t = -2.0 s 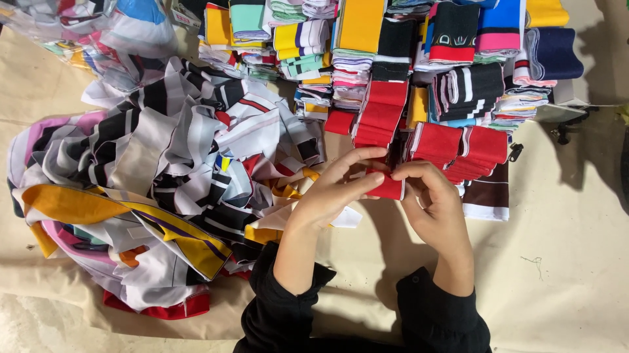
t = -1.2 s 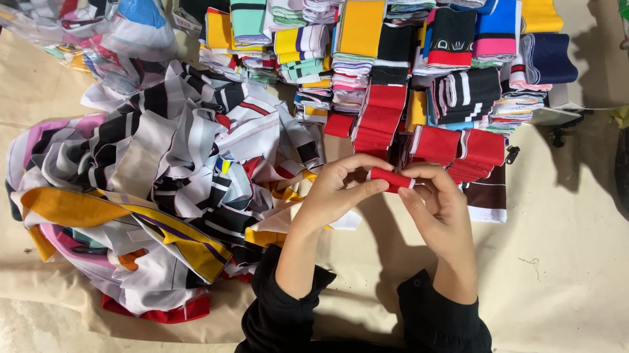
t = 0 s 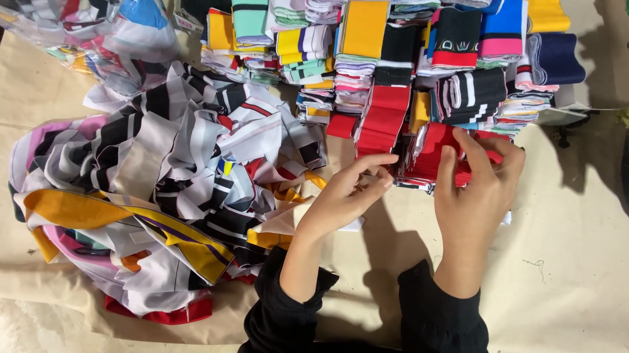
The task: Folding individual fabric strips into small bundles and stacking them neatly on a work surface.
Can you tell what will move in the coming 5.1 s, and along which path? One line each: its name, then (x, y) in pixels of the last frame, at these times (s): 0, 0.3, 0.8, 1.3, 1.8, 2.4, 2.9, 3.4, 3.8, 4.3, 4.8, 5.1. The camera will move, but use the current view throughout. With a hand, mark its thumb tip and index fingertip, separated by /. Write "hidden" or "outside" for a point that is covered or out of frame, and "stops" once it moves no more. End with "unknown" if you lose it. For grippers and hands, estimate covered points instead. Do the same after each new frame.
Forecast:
red fabric strip with pale back: (255, 168) (255, 168) (283, 181) (319, 197) (384, 203) (403, 204) (379, 196) (376, 209) (383, 210) (399, 188) (381, 187) (382, 184)
left hand: (388, 182)/(397, 159) (383, 199)/(384, 199) (271, 176)/(276, 167) (364, 202)/(364, 200) (330, 182)/(337, 177) (371, 202)/(358, 206) (382, 217)/(343, 207) (365, 188)/(369, 166) (371, 195)/(373, 196) (352, 203)/(349, 206) (254, 142)/(275, 183) (331, 191)/(352, 185)
right hand: (453, 146)/(458, 129) (475, 158)/(470, 145) (401, 189)/(389, 186) (362, 218)/(362, 203) (461, 203)/(461, 212) (482, 197)/(465, 183) (428, 192)/(430, 198) (432, 201)/(442, 207) (404, 206)/(408, 212) (449, 195)/(450, 212) (541, 209)/(528, 210) (456, 203)/(458, 203)

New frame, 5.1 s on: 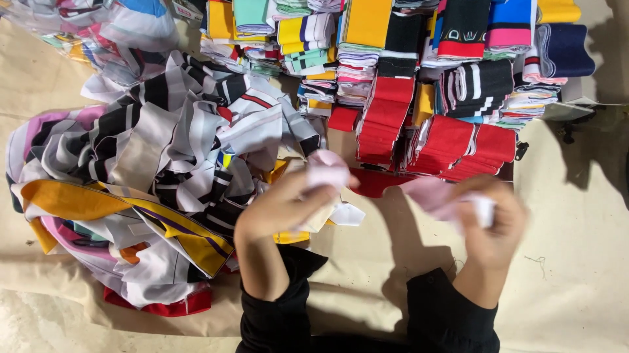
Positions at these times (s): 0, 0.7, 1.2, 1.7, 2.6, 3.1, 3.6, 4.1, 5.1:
red fabric strip with pale back: (388, 183) (376, 199) (372, 185) (367, 194) (373, 203) (379, 193) (385, 193) (389, 194) (375, 223)
left hand: (334, 188)/(355, 183) (367, 190)/(378, 143) (356, 180)/(375, 142) (367, 187)/(374, 176) (375, 181)/(374, 179) (373, 183)/(380, 174) (389, 194)/(390, 177) (389, 204)/(390, 182) (400, 191)/(400, 183)
right hand: (461, 202)/(463, 202) (387, 189)/(382, 183) (376, 200)/(372, 191) (391, 201)/(380, 192) (407, 200)/(398, 198) (396, 195)/(406, 202) (397, 190)/(410, 184) (398, 199)/(403, 184) (419, 179)/(424, 172)

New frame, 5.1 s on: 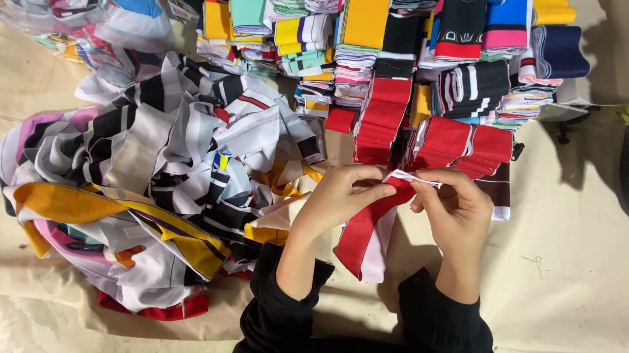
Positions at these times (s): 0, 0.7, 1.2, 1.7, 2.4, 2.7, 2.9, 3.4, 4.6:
red fabric strip with pale back: (371, 224) (369, 225) (371, 222) (400, 210) (396, 197) (403, 183) (401, 181) (400, 188) (387, 200)
left hand: (396, 192)/(396, 184) (379, 179)/(391, 170) (380, 191)/(392, 177) (378, 240)/(358, 239) (386, 198)/(388, 150) (395, 190)/(401, 172) (399, 184)/(398, 173) (381, 186)/(384, 181) (379, 181)/(392, 174)
right hand: (415, 180)/(419, 172) (393, 200)/(395, 192) (407, 191)/(406, 175) (452, 180)/(453, 178) (423, 191)/(423, 185) (413, 184)/(413, 180) (411, 184)/(412, 176) (419, 183)/(421, 170) (412, 185)/(401, 190)

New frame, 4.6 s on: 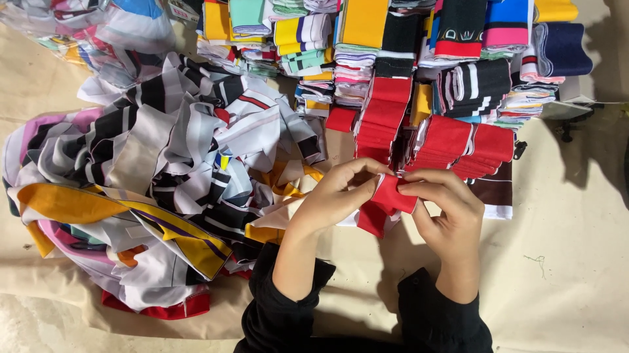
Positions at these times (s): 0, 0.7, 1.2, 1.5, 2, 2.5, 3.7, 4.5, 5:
red fabric strip with pale back: (388, 199) (390, 200) (394, 192) (394, 184) (395, 194) (389, 195) (393, 191) (393, 184) (396, 182)
left hand: (380, 179)/(393, 173) (389, 179)/(394, 171) (389, 186)/(394, 169) (393, 188)/(391, 173) (387, 191)/(392, 171) (368, 169)/(392, 169) (382, 187)/(396, 165) (382, 177)/(392, 166) (390, 190)/(403, 154)
right hand: (413, 183)/(402, 189) (418, 184)/(412, 176) (405, 184)/(404, 175) (403, 180)/(398, 170) (409, 185)/(409, 177) (413, 181)/(401, 188) (405, 191)/(403, 188) (401, 202)/(402, 178) (409, 188)/(400, 170)

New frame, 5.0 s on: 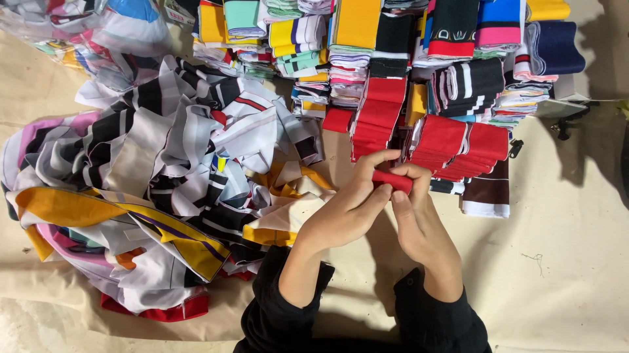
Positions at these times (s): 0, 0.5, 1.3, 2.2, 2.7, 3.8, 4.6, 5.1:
red fabric strip with pale back: (392, 181) (388, 177) (394, 185) (376, 181) (379, 182) (384, 185) (388, 175) (391, 176)
left hand: (386, 190)/(398, 154) (378, 175)/(391, 161) (383, 179)/(392, 164) (369, 162)/(382, 151) (368, 164)/(383, 154) (379, 176)/(387, 153) (385, 181)/(387, 145) (387, 179)/(388, 159)
right hand: (405, 187)/(396, 170) (401, 186)/(399, 169) (404, 187)/(403, 177) (405, 178)/(396, 161) (413, 182)/(408, 158) (405, 187)/(398, 172) (399, 190)/(406, 161) (402, 183)/(404, 166)

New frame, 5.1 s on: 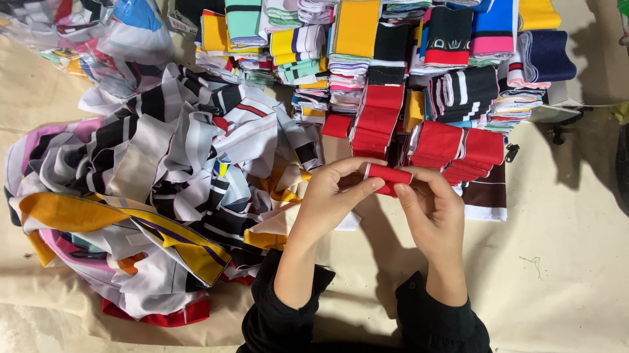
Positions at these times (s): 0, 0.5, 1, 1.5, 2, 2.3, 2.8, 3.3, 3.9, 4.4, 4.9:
red fabric strip with pale back: (388, 178) (504, 145) (489, 146) stops
white and black fabric strip: hidden hidden hidden (198, 141) (198, 141) (198, 141) (198, 141) (201, 169) (332, 197) stops
white fabric strip with red and black stripe: (252, 110) (252, 110) (252, 110) (252, 110) (252, 110) (252, 110) (252, 110) (252, 110) (252, 110) (252, 110) (271, 132)
left hand: (385, 182)/(385, 162) (375, 171)/(377, 145) (368, 166)/(375, 145) (330, 170)/(333, 166) (297, 173)/(284, 168) (276, 174)/(250, 160) (227, 157)/(218, 144) (261, 151)/(271, 143) (298, 164)/(302, 150) (246, 192)/(244, 184) (290, 198)/(295, 188)
right hand: (399, 185)/(402, 169) (517, 147)/(523, 134) (501, 140)/(515, 132) (510, 174)/(500, 175) (436, 201)/(417, 197) (440, 199)/(419, 196) (433, 198)/(416, 197) (431, 198)/(414, 198) (432, 197)/(415, 195) (431, 197)/(414, 196) (425, 198)/(410, 196)

